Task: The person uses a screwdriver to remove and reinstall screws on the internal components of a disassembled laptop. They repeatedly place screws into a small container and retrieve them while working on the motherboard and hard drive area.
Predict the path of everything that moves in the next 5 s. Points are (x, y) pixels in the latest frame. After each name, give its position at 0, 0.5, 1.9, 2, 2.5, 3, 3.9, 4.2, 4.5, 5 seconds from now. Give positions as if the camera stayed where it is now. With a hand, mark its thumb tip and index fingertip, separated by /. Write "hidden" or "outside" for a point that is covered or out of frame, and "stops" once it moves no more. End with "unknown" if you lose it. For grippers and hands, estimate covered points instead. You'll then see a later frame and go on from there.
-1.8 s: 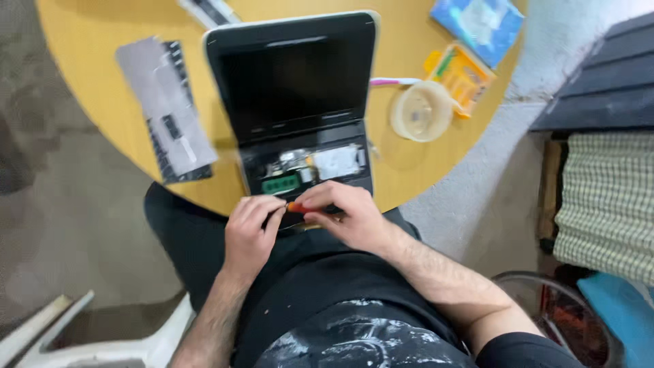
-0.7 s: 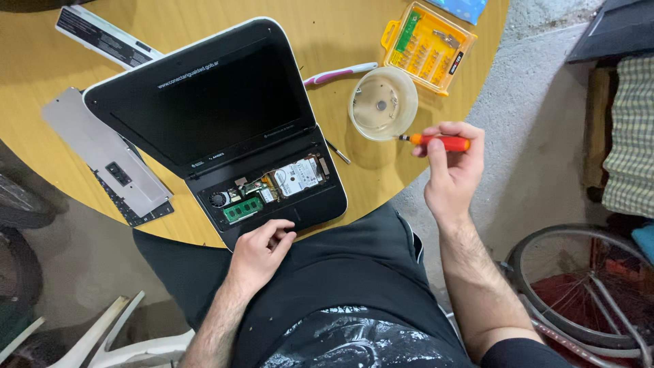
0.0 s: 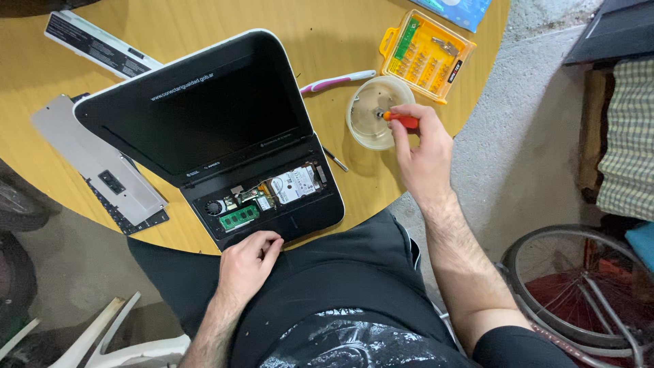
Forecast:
orange-red screwdriver: (400, 119) (395, 113) (369, 166) (330, 186) (231, 196) (235, 186) (219, 196) (217, 199) (218, 197) (234, 184)
left hand: (278, 242)/(280, 239) (275, 238)/(276, 236) (263, 238)/(260, 239) (244, 230)/(243, 236) (199, 209)/(184, 202) (202, 210)/(191, 207) (200, 214)/(198, 204) stops
right hand: (398, 118)/(398, 108) (391, 112)/(392, 103) (359, 163)/(374, 146) (317, 184)/(334, 169) (227, 194)/(227, 188) (232, 186)/(231, 176) (218, 197)/(215, 192) (216, 198)/(210, 193) (216, 200)/(209, 196) (229, 186)/(230, 180)

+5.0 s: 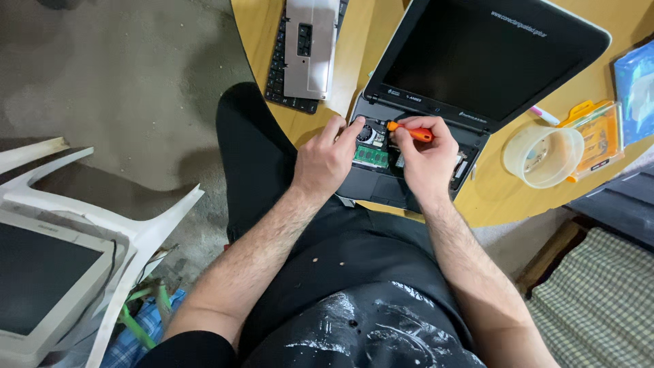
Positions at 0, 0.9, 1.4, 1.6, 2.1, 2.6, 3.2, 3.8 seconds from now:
orange-red screwdriver: (407, 131) (399, 132) (399, 131) (399, 131) (398, 131) (395, 131) (373, 126) (372, 121)
left hand: (351, 134)/(362, 124) (350, 135)/(361, 125) (351, 134)/(360, 127) (351, 132)/(361, 124) (348, 133)/(359, 126) (352, 134)/(360, 126) (353, 134)/(359, 124) (376, 114)/(368, 118)
right hand: (399, 129)/(407, 125) (385, 131)/(391, 127) (387, 130)/(393, 127) (388, 129)/(393, 127) (388, 130)/(394, 129) (384, 130)/(387, 130) (380, 126)/(383, 124) (375, 124)/(386, 115)

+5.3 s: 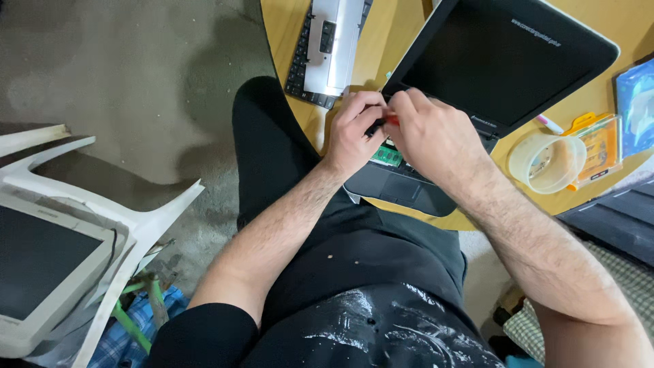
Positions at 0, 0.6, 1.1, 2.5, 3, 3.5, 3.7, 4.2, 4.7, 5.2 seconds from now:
orange-red screwdriver: (391, 119) (401, 140) (409, 158) (574, 220) (567, 198) (551, 174) (552, 173) (549, 170) (563, 179) (524, 247)
left hand: (392, 112)/(390, 112) (388, 113)/(389, 114) (392, 142)/(402, 139) (408, 191)/(395, 196) (401, 184)/(393, 191) (393, 181)/(386, 191) (392, 180)/(385, 190) (390, 179)/(383, 190) (399, 177)/(388, 188) (489, 245)/(483, 224)
right hand: (399, 117)/(405, 114) (389, 113)/(388, 112) (412, 167)/(419, 157) (585, 216)/(572, 214) (567, 197)/(573, 191) (548, 172)/(555, 165) (549, 171)/(555, 165) (546, 170)/(552, 163) (555, 176)/(562, 169) (530, 244)/(519, 240)

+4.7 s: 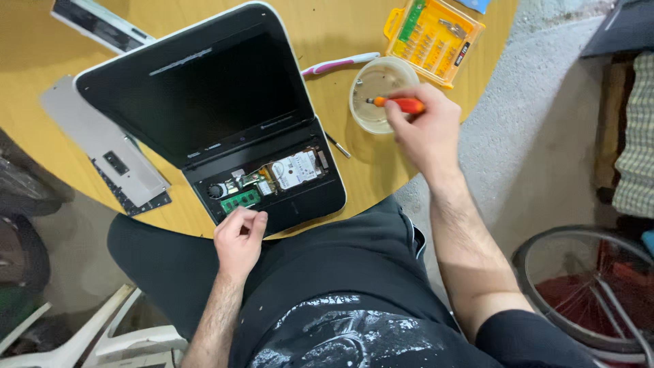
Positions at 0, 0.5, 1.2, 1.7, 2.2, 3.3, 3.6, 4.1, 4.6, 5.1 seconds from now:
orange-red screwdriver: (398, 104) (359, 220) (348, 288) (349, 296) (360, 323) (363, 160) (349, 151) (345, 152) (343, 150) (340, 146)
left hand: (261, 210)/(261, 225) (292, 258)/(298, 231) (279, 310)/(288, 291) (284, 310)/(288, 302) (285, 321)/(286, 317) (324, 198)/(318, 183) (329, 178)/(322, 156) (327, 179)/(318, 157) (326, 179)/(318, 155) (332, 149)/(307, 118)
right hand: (389, 106)/(387, 97) (354, 219)/(357, 213) (347, 289)/(355, 278) (344, 299)/(351, 292) (340, 324)/(363, 314) (344, 156)/(361, 153) (339, 147)/(348, 140) (331, 148)/(344, 142) (329, 145)/(341, 142) (325, 140)/(338, 137)

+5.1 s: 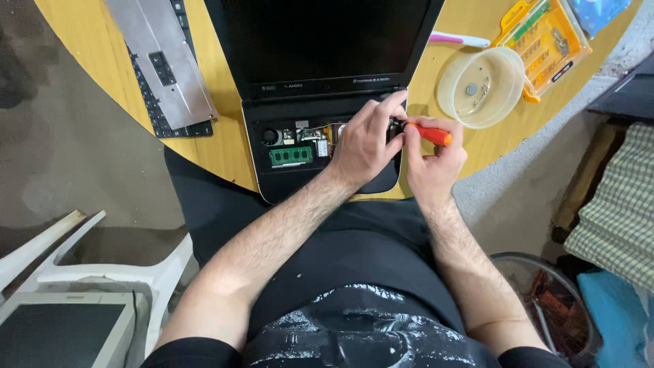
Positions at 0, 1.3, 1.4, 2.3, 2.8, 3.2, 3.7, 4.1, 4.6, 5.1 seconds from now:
orange-red screwdriver: (426, 133) (439, 141) (439, 141) (438, 141) (436, 139) (430, 136) (427, 135) stops
left hand: (405, 133)/(405, 94) (401, 128)/(406, 96) (401, 129)/(407, 96) (399, 124)/(409, 105) (401, 124)/(407, 117) (399, 129)/(407, 97) stops
right hand: (412, 122)/(427, 124) (434, 140)/(445, 127) (435, 139)/(446, 127) (435, 137)/(444, 126) (433, 135)/(441, 126) (426, 136)/(435, 125) (420, 134)/(428, 122) (421, 134)/(429, 122) stops

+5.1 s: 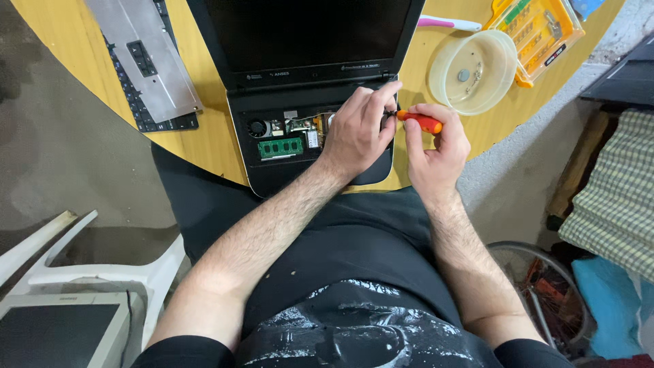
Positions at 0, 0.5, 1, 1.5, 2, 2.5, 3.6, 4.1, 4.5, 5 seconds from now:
orange-red screwdriver: (417, 120) (418, 120) (418, 120) (415, 120) (416, 119) (416, 118) (435, 114) stops
right hand: (412, 116)/(420, 106) (413, 117)/(418, 107) (413, 117)/(420, 105) (411, 123)/(419, 104) (412, 121)/(420, 105) (412, 119)/(420, 104) (433, 110)/(443, 101) (435, 110)/(444, 101) stops

